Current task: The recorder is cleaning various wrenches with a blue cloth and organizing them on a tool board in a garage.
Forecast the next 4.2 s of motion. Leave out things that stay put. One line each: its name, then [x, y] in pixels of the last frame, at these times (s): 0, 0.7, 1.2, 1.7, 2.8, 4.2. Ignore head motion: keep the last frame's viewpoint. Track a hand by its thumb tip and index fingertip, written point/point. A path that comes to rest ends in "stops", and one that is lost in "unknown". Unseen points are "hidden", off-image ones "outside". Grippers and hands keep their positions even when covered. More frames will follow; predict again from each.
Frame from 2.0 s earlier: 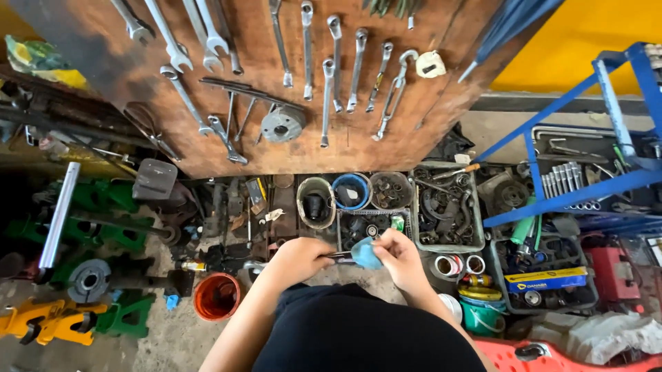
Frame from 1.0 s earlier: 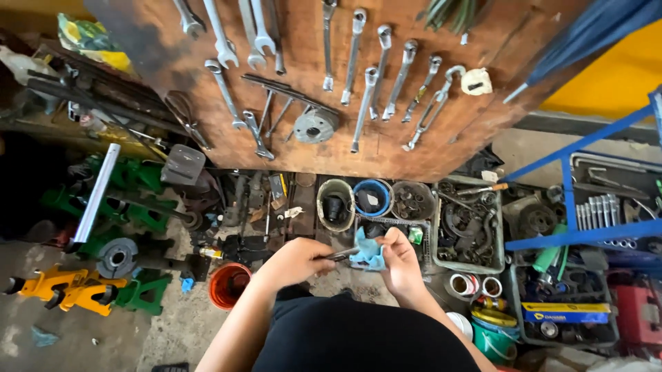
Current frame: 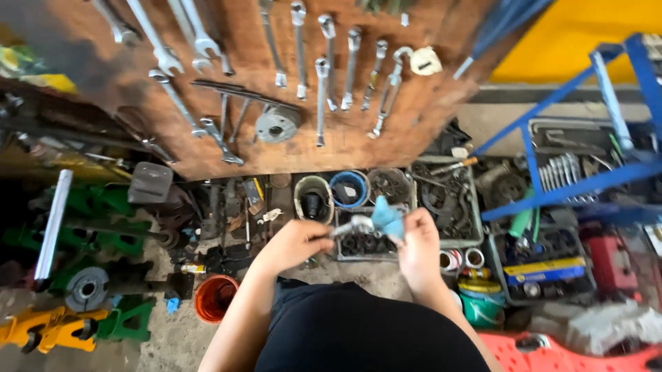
large silver combination wrench: [339, 230] [385, 219] [319, 204] [278, 210] [266, 231] [204, 256]
blue cleaning cloth: [387, 218] [386, 237] [326, 237] [319, 252] [333, 266] [285, 267]
left hand: [331, 248]/[335, 239] [385, 227]/[396, 217] [324, 204]/[333, 196] [274, 203]/[282, 193] [257, 228]/[264, 219] [190, 252]/[198, 243]
right hand: [402, 219]/[404, 223] [378, 239]/[377, 223] [335, 238]/[336, 225] [329, 247]/[325, 236] [335, 260]/[337, 259] [292, 258]/[284, 250]

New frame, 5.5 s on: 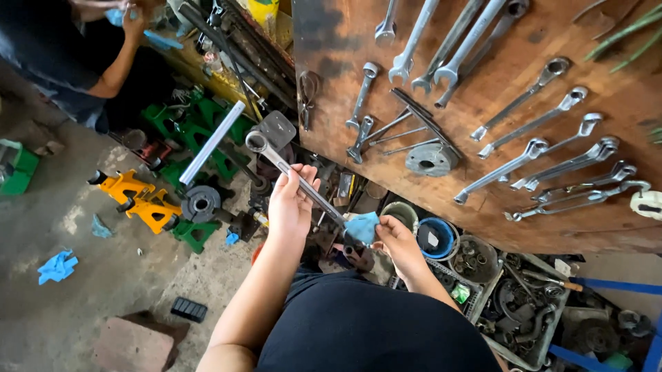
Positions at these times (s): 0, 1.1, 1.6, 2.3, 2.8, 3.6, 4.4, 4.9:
large silver combination wrench: [303, 186] [304, 127] [294, 162] [283, 156] [285, 169] [301, 186] [358, 243] [384, 275]
blue cleaning cloth: [361, 228] [334, 199] [325, 198] [356, 203] [352, 185] [339, 222] [400, 291] [439, 324]
left hand: [290, 171]/[298, 169] [280, 103]/[314, 88] [285, 151]/[293, 152] [262, 137]/[267, 139] [264, 149]/[270, 151] [289, 171]/[296, 173] [342, 221]/[349, 223] [364, 248]/[371, 251]
right hand: [378, 227]/[372, 225] [341, 197]/[337, 186] [326, 203]/[327, 189] [364, 203]/[369, 196] [375, 192]/[367, 188] [345, 225]/[345, 217] [399, 301]/[408, 289] [435, 328]/[438, 327]

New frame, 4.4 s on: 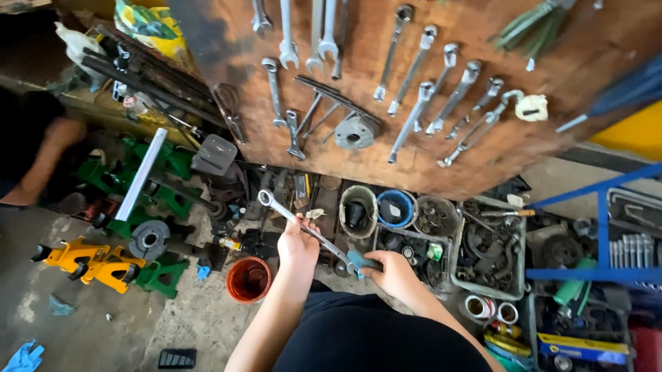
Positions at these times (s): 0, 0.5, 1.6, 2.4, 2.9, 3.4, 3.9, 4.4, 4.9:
large silver combination wrench: [310, 231] [343, 254] [308, 196] [273, 167] [280, 159] [274, 167] [269, 171] [263, 176] [270, 158]
blue cleaning cloth: [359, 262] [401, 280] [336, 235] [289, 201] [278, 173] [279, 143] [296, 153] [282, 163] [297, 151]
left hand: [292, 217]/[299, 217] [320, 236]/[327, 236] [306, 197]/[319, 182] [270, 164]/[289, 153] [260, 181]/[254, 136] [272, 187]/[274, 187] [254, 195]/[255, 202] [251, 203]/[253, 206] [253, 180]/[258, 181]
right hand: [360, 272]/[366, 258] [399, 285]/[402, 283] [345, 233]/[338, 224] [290, 202]/[288, 199] [286, 176]/[285, 172] [290, 148]/[290, 133] [303, 155]/[305, 137] [284, 161]/[287, 155] [303, 147]/[303, 139]

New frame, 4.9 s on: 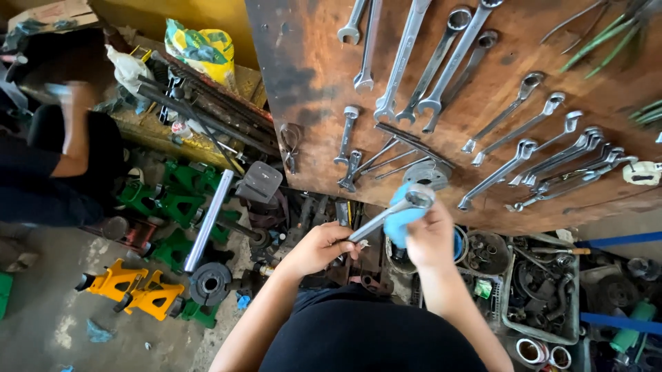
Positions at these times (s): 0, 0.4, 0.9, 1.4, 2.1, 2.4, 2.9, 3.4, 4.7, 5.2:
large silver combination wrench: [372, 224] [378, 192] [400, 97] [394, 66] [417, 69] [419, 69] [407, 63] [399, 56] [396, 74] [396, 74]
blue cleaning cloth: [401, 218] [362, 221] [387, 130] [383, 103] [411, 113] [418, 116] [398, 105] [390, 104] hidden hidden
long flat silver combination wrench: [355, 18] [355, 18] [355, 18] [355, 18] [355, 18] [355, 18] [355, 18] [355, 18] outside outside
left hand: [355, 248]/[359, 248] [357, 233]/[357, 232] [342, 204]/[340, 187] [315, 231]/[318, 232] [319, 235]/[322, 238] [319, 234]/[322, 237] [319, 233]/[322, 235] [321, 239]/[324, 241] [361, 23]/[354, 11] [329, 28]/[325, 2]
right hand: [409, 215]/[408, 206] [363, 223]/[362, 219] [390, 129]/[387, 121] [386, 98]/[386, 98] [423, 110]/[412, 110] [429, 111]/[416, 111] [402, 104]/[401, 100] [393, 103]/[398, 104] unknown

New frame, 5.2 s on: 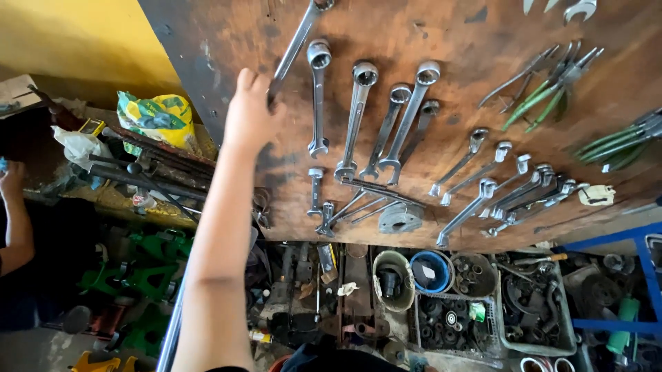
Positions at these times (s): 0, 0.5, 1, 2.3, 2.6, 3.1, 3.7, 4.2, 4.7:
blue cleaning cloth: hidden hidden [380, 247] outside outside outside outside [494, 369] [504, 369]
long flat silver combination wrench: [294, 50] [294, 110] [350, 280] outside outside outside outside outside outside
left hand: [277, 105]/[269, 83] [283, 182]/[283, 167] [337, 304]/[333, 300] outside outside outside outside outside outside

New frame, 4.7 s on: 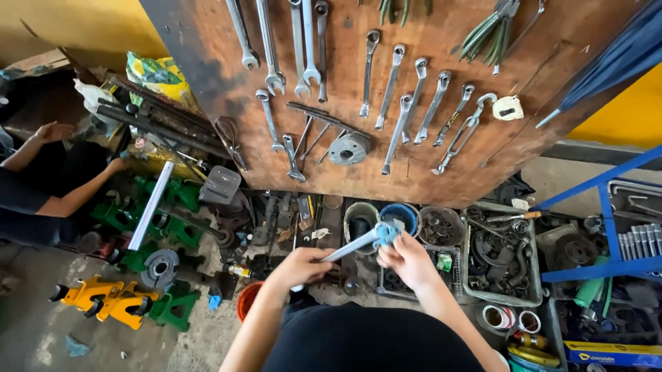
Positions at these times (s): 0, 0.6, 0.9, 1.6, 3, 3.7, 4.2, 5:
blue cleaning cloth: [387, 234] [402, 276] [419, 245] [391, 299] [457, 269] [390, 301] [409, 226] [338, 248]
long flat silver combination wrench: [346, 249] [355, 274] [387, 268] [357, 283] [403, 264] [351, 283] [363, 242] [292, 236]
left hand: [330, 268]/[338, 254] [339, 282]/[348, 272] [369, 290]/[383, 282] [339, 280]/[346, 279] [384, 271]/[396, 261] [333, 281]/[344, 274] [345, 257]/[355, 244] [271, 239]/[281, 233]
right hand: [399, 234]/[387, 240] [404, 275]/[402, 277] [428, 246]/[421, 256] [388, 289]/[393, 295] [459, 269]/[451, 277] [393, 293]/[392, 296] [415, 228]/[402, 233] [335, 242]/[340, 244]

